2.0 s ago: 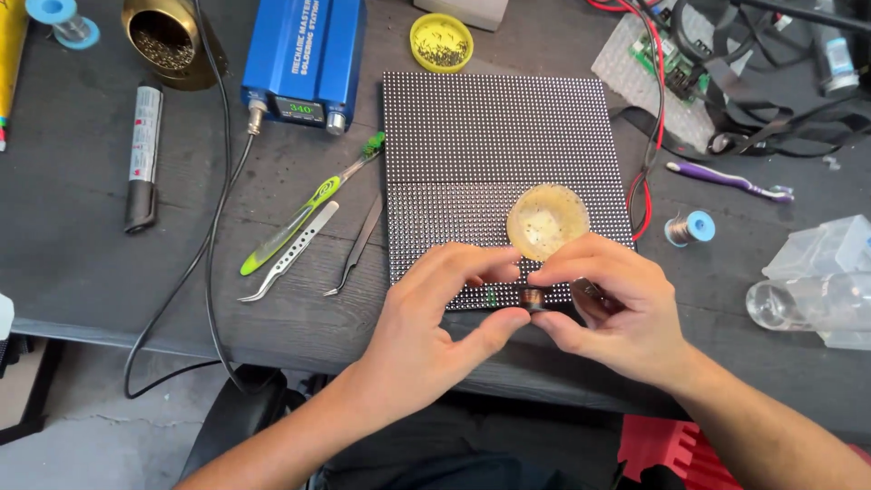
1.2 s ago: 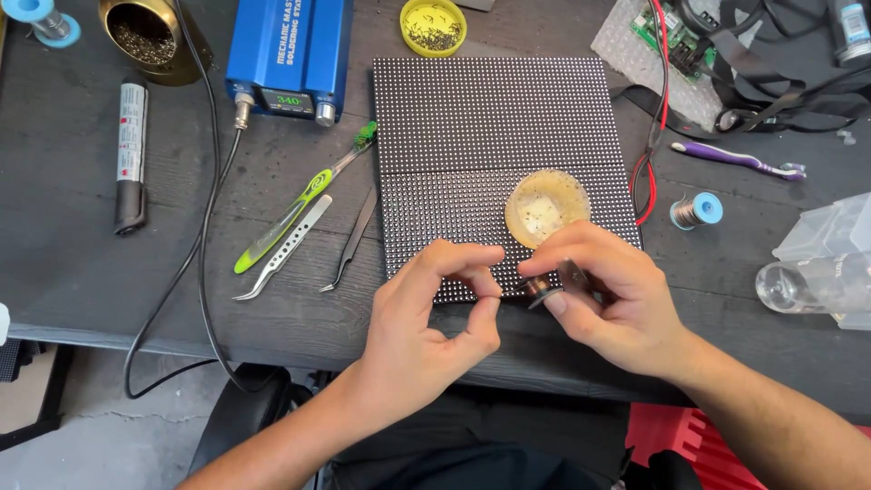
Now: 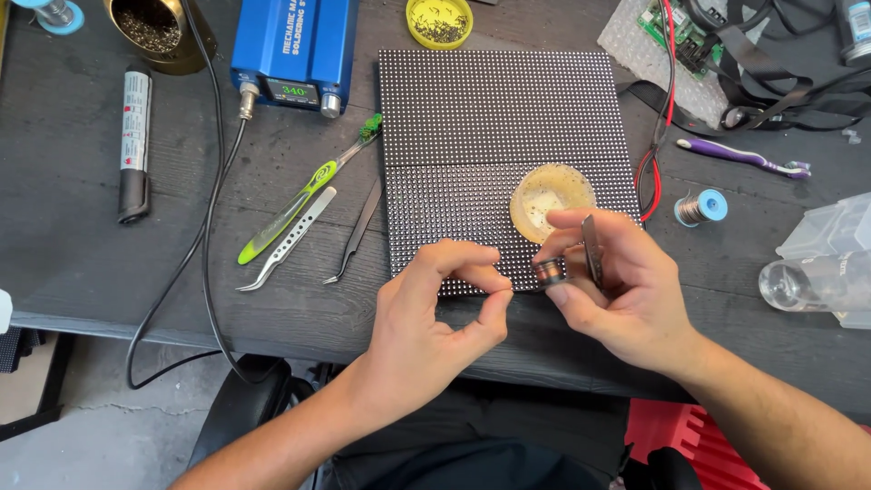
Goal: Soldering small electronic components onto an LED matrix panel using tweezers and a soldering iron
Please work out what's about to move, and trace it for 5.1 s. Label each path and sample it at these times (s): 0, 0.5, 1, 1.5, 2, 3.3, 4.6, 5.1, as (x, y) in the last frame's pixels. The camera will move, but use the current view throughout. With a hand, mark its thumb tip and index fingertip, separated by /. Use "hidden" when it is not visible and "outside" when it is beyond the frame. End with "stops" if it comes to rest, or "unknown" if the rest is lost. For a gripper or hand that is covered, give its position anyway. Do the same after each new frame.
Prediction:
small copper wire spool: (550, 272) (537, 286) (541, 293) (536, 292) (537, 287) (544, 284) (514, 272) (506, 254)
straight silver tweezers: (592, 252) (593, 259) (570, 280) (568, 280) (576, 290) (579, 284) (530, 257) (506, 234)
left hand: (499, 290)/(486, 256) (503, 304)/(479, 237) (511, 302)/(481, 245) (504, 295)/(478, 249) (504, 296)/(478, 256) (488, 286)/(478, 287) (450, 267)/(455, 224) (438, 260)/(451, 215)
right hand: (553, 285)/(555, 235) (544, 302)/(559, 273) (540, 311)/(553, 274) (534, 307)/(522, 275) (544, 300)/(538, 248) (553, 296)/(555, 277) (516, 268)/(505, 254) (500, 250)/(489, 230)

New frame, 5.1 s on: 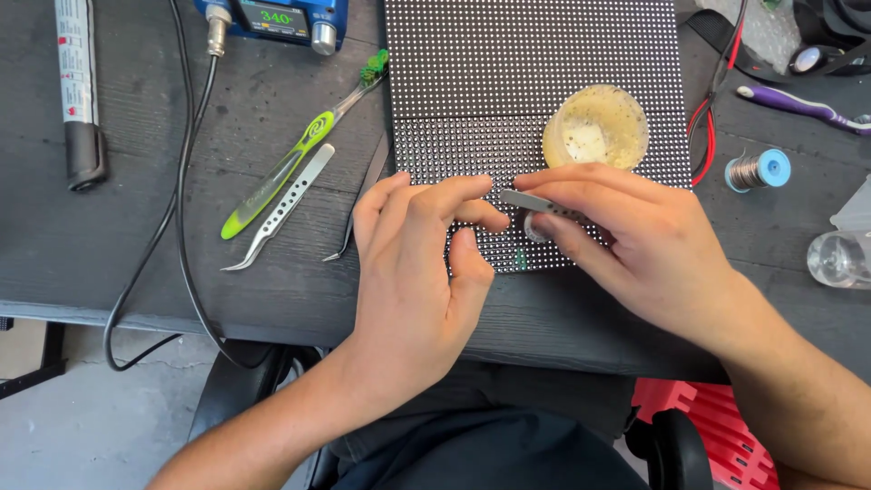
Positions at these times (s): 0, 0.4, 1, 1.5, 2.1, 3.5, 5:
small copper wire spool: (538, 226) (552, 212) stops
straight silver tweezers: (547, 207) (602, 201) (604, 237) (710, 208) (667, 254) (654, 249) (642, 248)
left hand: (464, 240)/(483, 185) (450, 233)/(466, 173) (450, 229)/(459, 171) (556, 286)/(534, 232) (558, 263)/(544, 265) (523, 217)/(528, 211) (526, 215)/(516, 235)
right hand: (539, 227)/(526, 201) (585, 207)/(579, 190) (571, 238)/(606, 237) (689, 227)/(669, 217) (629, 271)/(625, 248) (607, 263)/(598, 242) (603, 257)/(595, 242)

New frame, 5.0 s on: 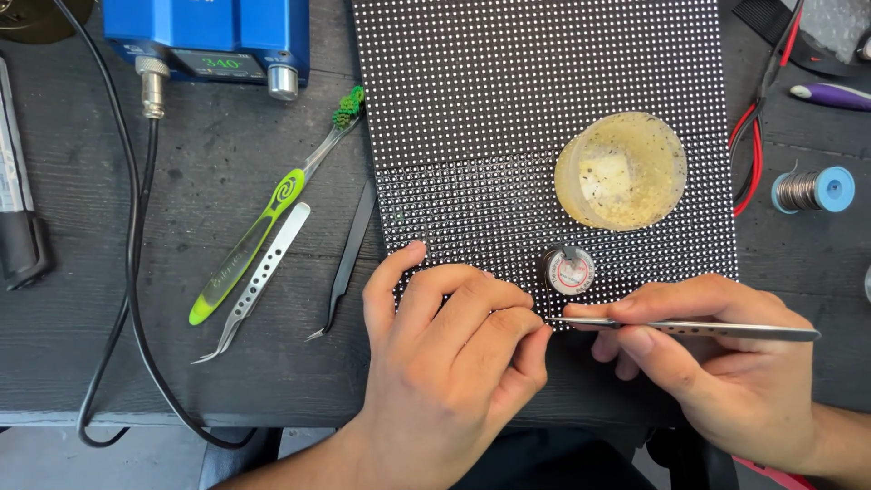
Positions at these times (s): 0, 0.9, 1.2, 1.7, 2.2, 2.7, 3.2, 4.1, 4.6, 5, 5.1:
straight silver tweezers: (683, 328) (688, 343) (686, 348) (723, 381) (727, 388) (681, 346) (672, 337) (652, 329) stops
yellow and blue soldering iron: hidden hidden hidden outside outside hidden (487, 461) (487, 413) (503, 419) (499, 407) (498, 402)
left hand: (541, 311)/(529, 332) (528, 408)/(505, 435) unknown
right hand: (634, 335)/(623, 314) (622, 341)/(615, 326) (621, 351)/(616, 330) (660, 397)/(642, 370) (670, 394)/(655, 378) (619, 343)/(606, 334) (609, 330)/(597, 320) (596, 327)/(586, 309) stops

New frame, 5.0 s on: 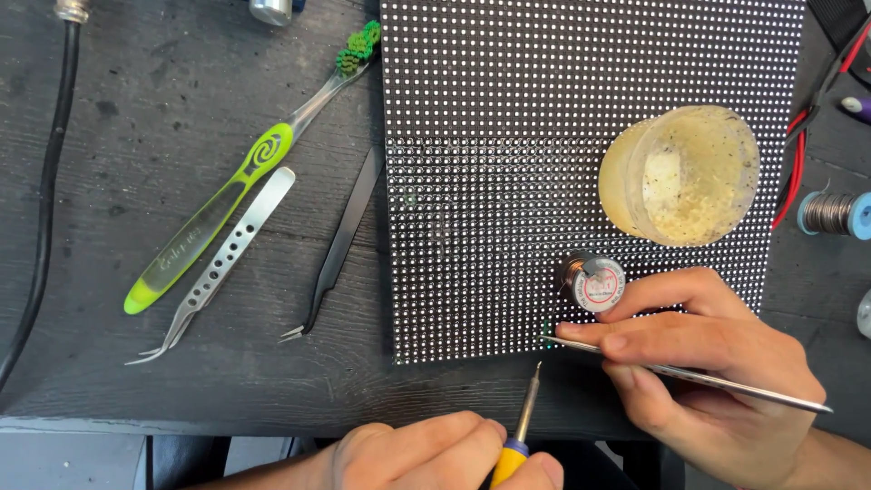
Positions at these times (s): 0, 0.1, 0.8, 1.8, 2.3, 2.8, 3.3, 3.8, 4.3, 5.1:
straight silver tweezers: (687, 374) (686, 374) (686, 377) (685, 379) (684, 379) (684, 378) (684, 378) (683, 378) (686, 375) (751, 404)
yellow and blue soldering iron: (510, 461) (512, 458) (516, 452) (520, 440) (521, 436) (521, 438) (521, 438) (514, 450) (513, 449) hidden
left hand: (540, 463)/(548, 462) (542, 460)/(551, 456) (539, 455)/(553, 449) (546, 443)/(557, 437) (541, 437)/(557, 432) (540, 433)/(556, 434) (539, 434)/(555, 432) (538, 448)/(551, 444) (541, 446)/(549, 447) unknown
right hand: (613, 358)/(612, 343) (616, 358)/(610, 344) (612, 362)/(607, 345) (607, 361)/(605, 346) (608, 360)/(602, 344) (607, 358)/(602, 347) (608, 359)/(601, 346) (603, 359)/(602, 344) (609, 357)/(604, 341) (665, 397)/(650, 380)

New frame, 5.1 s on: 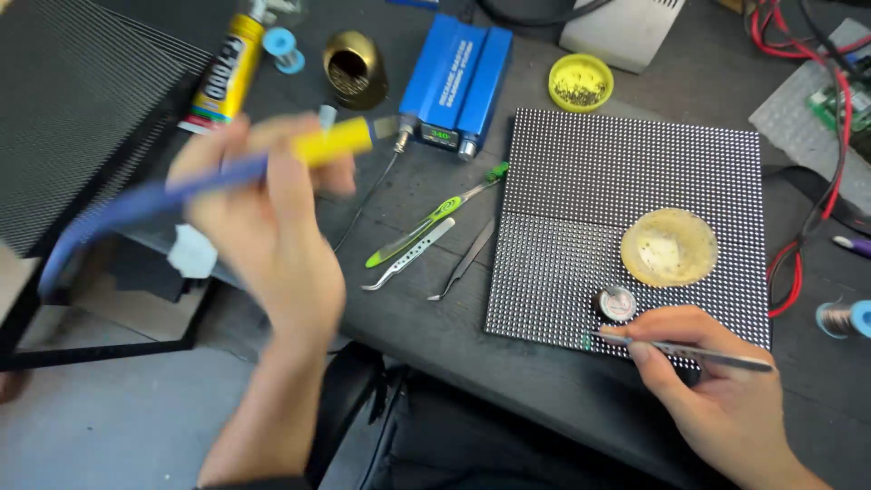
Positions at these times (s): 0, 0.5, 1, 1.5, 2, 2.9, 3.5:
straight silver tweezers: (686, 351) (695, 368) (695, 370) (695, 367) (686, 357) (677, 351) (673, 350)
green toothbrush: (438, 214) (438, 214) (438, 214) (448, 212) (451, 225) (514, 260) (515, 276)
left hand: (290, 155)/(274, 138) outside outside (462, 224)/(425, 211) (437, 236)/(439, 238) (521, 270)/(519, 272) (518, 275)/(509, 281)
right hand: (637, 347)/(627, 335) (650, 366)/(642, 354) (650, 369)/(642, 358) (646, 362)/(640, 352) (642, 347)/(634, 344) (632, 341)/(627, 336) (628, 340)/(620, 334)

